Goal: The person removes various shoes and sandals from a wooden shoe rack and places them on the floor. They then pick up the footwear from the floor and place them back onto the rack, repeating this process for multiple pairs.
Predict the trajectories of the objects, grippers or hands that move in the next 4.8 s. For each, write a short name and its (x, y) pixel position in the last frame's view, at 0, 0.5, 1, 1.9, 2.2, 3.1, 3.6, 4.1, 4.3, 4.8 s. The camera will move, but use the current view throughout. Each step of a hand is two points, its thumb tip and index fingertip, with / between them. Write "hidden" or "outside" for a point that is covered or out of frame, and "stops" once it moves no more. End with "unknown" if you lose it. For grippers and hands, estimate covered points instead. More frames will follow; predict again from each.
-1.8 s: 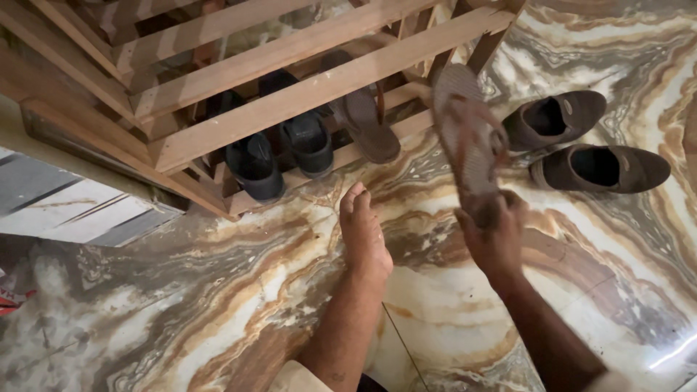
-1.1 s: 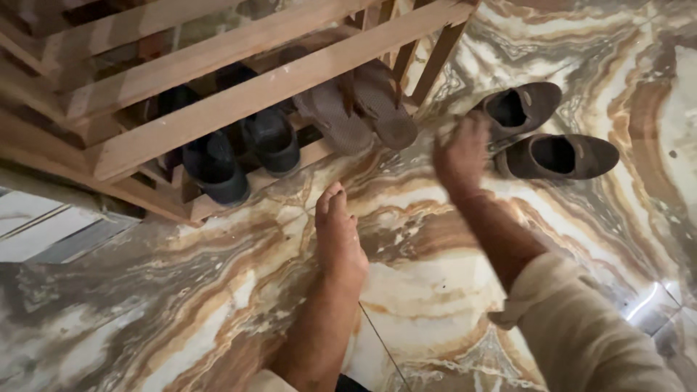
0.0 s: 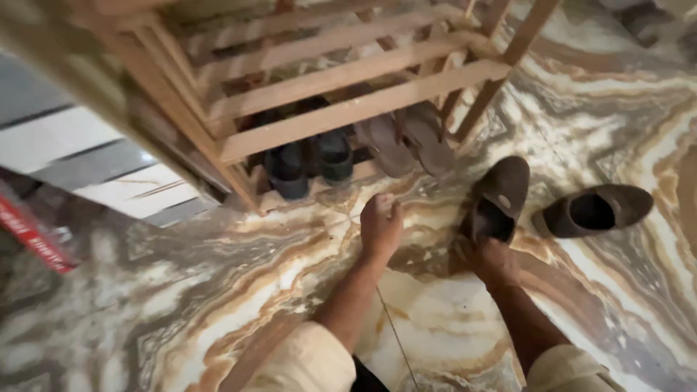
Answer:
brown loafer: (497, 204) (498, 198) (488, 205) (471, 213) (484, 222) (347, 49) stops
brown loafer: (596, 211) (596, 211) (596, 211) (596, 211) (596, 211) (596, 211) (600, 208) (541, 185) (448, 150) (275, 90)
left hand: (396, 203)/(389, 194) (336, 243)/(324, 217) (313, 242)/(312, 224) (304, 240)/(291, 216) (302, 235)/(292, 213) (299, 237)/(291, 216) (307, 234)/(298, 214) stops
right hand: (459, 241)/(479, 252) (457, 236)/(479, 249) (449, 242)/(468, 255) (428, 238)/(435, 250) (442, 230)/(448, 232) (355, 95)/(378, 59) (545, 225)/(570, 221) (512, 233)/(530, 236) (452, 254)/(466, 244) (300, 147)/(309, 142)

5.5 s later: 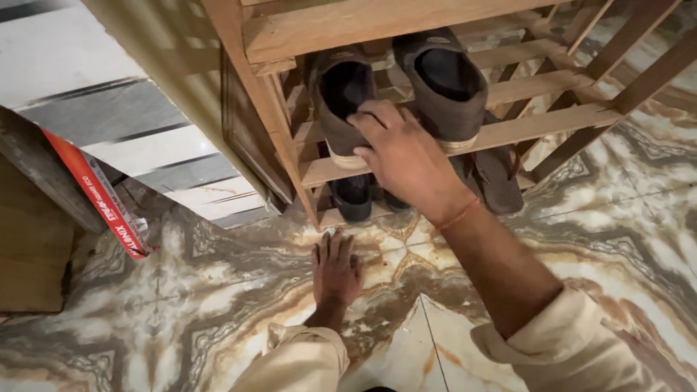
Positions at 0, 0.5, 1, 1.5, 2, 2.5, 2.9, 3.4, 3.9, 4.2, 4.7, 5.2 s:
brown flip-flop: (457, 175) (457, 175) (460, 182) (508, 270) (582, 279) (660, 290) stops
brown flip-flop: (498, 176) (498, 176) (505, 168) (560, 265) outside stops
brown loafer: (442, 85) (442, 85) (442, 85) (442, 85) (442, 85) (430, 64) (428, 96) (665, 294) outside stops
brown loafer: (344, 103) (347, 97) (347, 97) (347, 97) (347, 97) (347, 97) (357, 112) (673, 230) (661, 209) stops
black lace-up shoe: (351, 193) (351, 193) (351, 193) (351, 193) (351, 193) (351, 193) (351, 193) (351, 193) (351, 193) (351, 193) (381, 183) (654, 250)
black lace-up shoe: (394, 200) (394, 200) (394, 200) (394, 200) (394, 200) (394, 200) (394, 200) (394, 200) (394, 200) (394, 200) (429, 182) (605, 270)
left hand: (359, 260)/(350, 237) (360, 258)/(351, 235) (361, 257)/(353, 233) (362, 256)/(357, 232) (363, 258)/(357, 235) (358, 256)/(352, 235) (360, 252)/(355, 231) (367, 250)/(361, 226) (360, 250)/(355, 228) (361, 252)/(354, 230) (368, 246)/(361, 223) (368, 241)/(363, 219)
right hand: (360, 153)/(356, 118) (462, 211)/(476, 191) (461, 166)/(460, 154) (564, 275)/(569, 276) (620, 246)/(644, 235) (402, 130)/(390, 67) (397, 187)/(407, 153) (682, 303)/outside (557, 261)/(582, 231) (401, 225)/(407, 185) (394, 238)/(404, 219) (690, 332)/(657, 317)

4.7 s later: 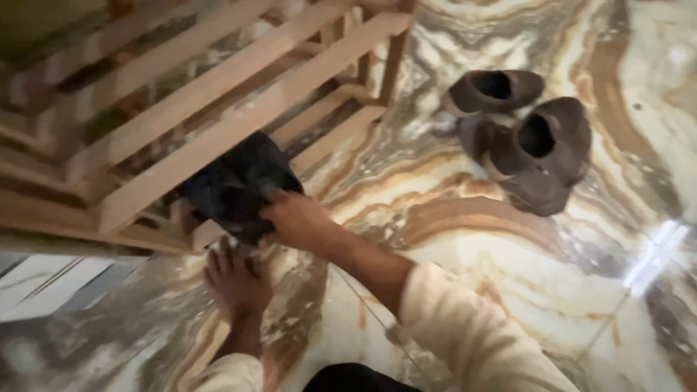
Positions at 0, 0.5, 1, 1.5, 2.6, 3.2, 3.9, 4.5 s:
black lace-up shoe: (221, 198) (482, 139) (451, 174) stops
black lace-up shoe: (267, 174) (453, 176) (438, 214) (438, 214) (428, 221) (403, 248) (245, 169) (233, 164)
left hand: (255, 258)/(237, 239) (253, 253)/(238, 234) (249, 258)/(235, 238) (235, 286)/(199, 301) (245, 302)/(201, 317) (247, 303)/(203, 318) (243, 299)/(200, 315) (240, 299)/(196, 317)
right hand: (264, 245)/(267, 220) (526, 192)/(506, 189) (495, 237)/(500, 233) (484, 240)/(490, 232) (463, 251)/(471, 240) (420, 304)/(425, 279) (266, 228)/(275, 210) (355, 204)/(365, 169)

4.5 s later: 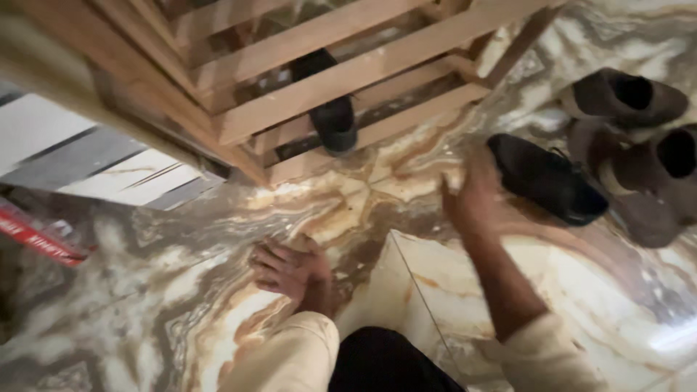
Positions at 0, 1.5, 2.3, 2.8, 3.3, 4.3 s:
brown loafer: (624, 99) (624, 99) (624, 99) (611, 111) (459, 161) (398, 85)
black lace-up shoe: (547, 180) (282, 136) (289, 128) stops
right hand: (442, 178)/(467, 146) (303, 196)/(306, 175) (523, 121)/(562, 98) (563, 124)/(584, 121) (473, 229)/(478, 223) (445, 141)/(457, 103)

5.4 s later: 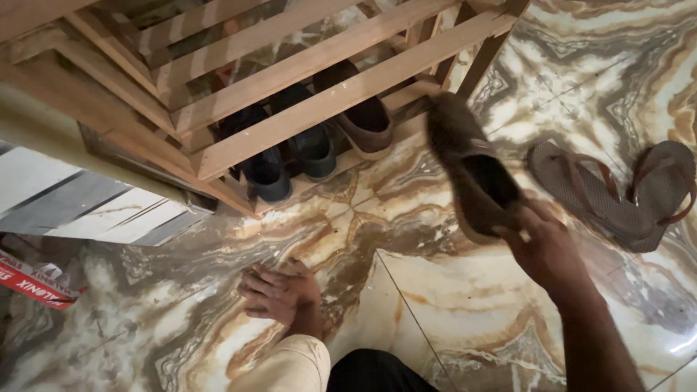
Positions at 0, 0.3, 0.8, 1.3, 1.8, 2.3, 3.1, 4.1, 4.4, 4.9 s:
brown flip-flop: (590, 196) (590, 196) (590, 196) (570, 192) (447, 177) (187, 102) (190, 113) stops
brown flip-flop: (660, 194) (660, 194) (660, 194) (660, 194) (660, 194) (660, 194) (660, 194) (529, 196) (316, 102) (234, 77)
brown loafer: (474, 169) (434, 114) (405, 102) stops
left hand: (291, 259)/(250, 264) (287, 259)/(247, 263) (290, 257)/(249, 263) (291, 263)/(251, 268) (290, 265)/(248, 271) (290, 266)/(249, 274) (293, 263)/(251, 269) (285, 271)/(240, 279) (287, 271)/(247, 278) (287, 273)/(247, 278)
right hand: (498, 228)/(506, 217) (452, 158)/(458, 148) (470, 156)/(484, 130) (566, 215)/(577, 208) (484, 179)/(478, 175) (173, 86)/(182, 67) (398, 182)/(414, 148) (505, 250)/(514, 222) (356, 208)/(365, 159) (245, 133)/(267, 91)

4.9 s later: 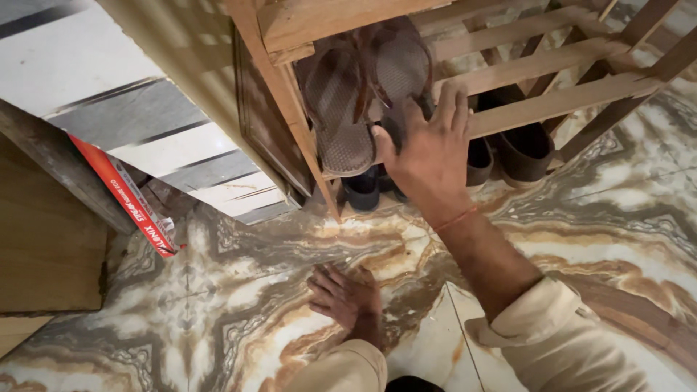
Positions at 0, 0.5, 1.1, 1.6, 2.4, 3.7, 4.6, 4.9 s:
brown flip-flop: (338, 109) (338, 109) (338, 109) (338, 109) (355, 122) outside stops
brown flip-flop: (399, 82) (401, 86) (401, 88) (401, 88) (427, 85) outside stops
brown loafer: (519, 136) (519, 136) (519, 136) (519, 136) (519, 136) (519, 136) (690, 260) (690, 251)
brown loafer: (477, 158) (477, 158) (477, 158) (477, 158) (477, 158) (477, 158) outside outside
right hand: (381, 131)/(409, 98) (374, 144)/(395, 113) (374, 146)/(395, 118) (372, 146)/(391, 108) (366, 101)/(377, 77) (472, 190)/(481, 149) outside (599, 309)/(606, 300)

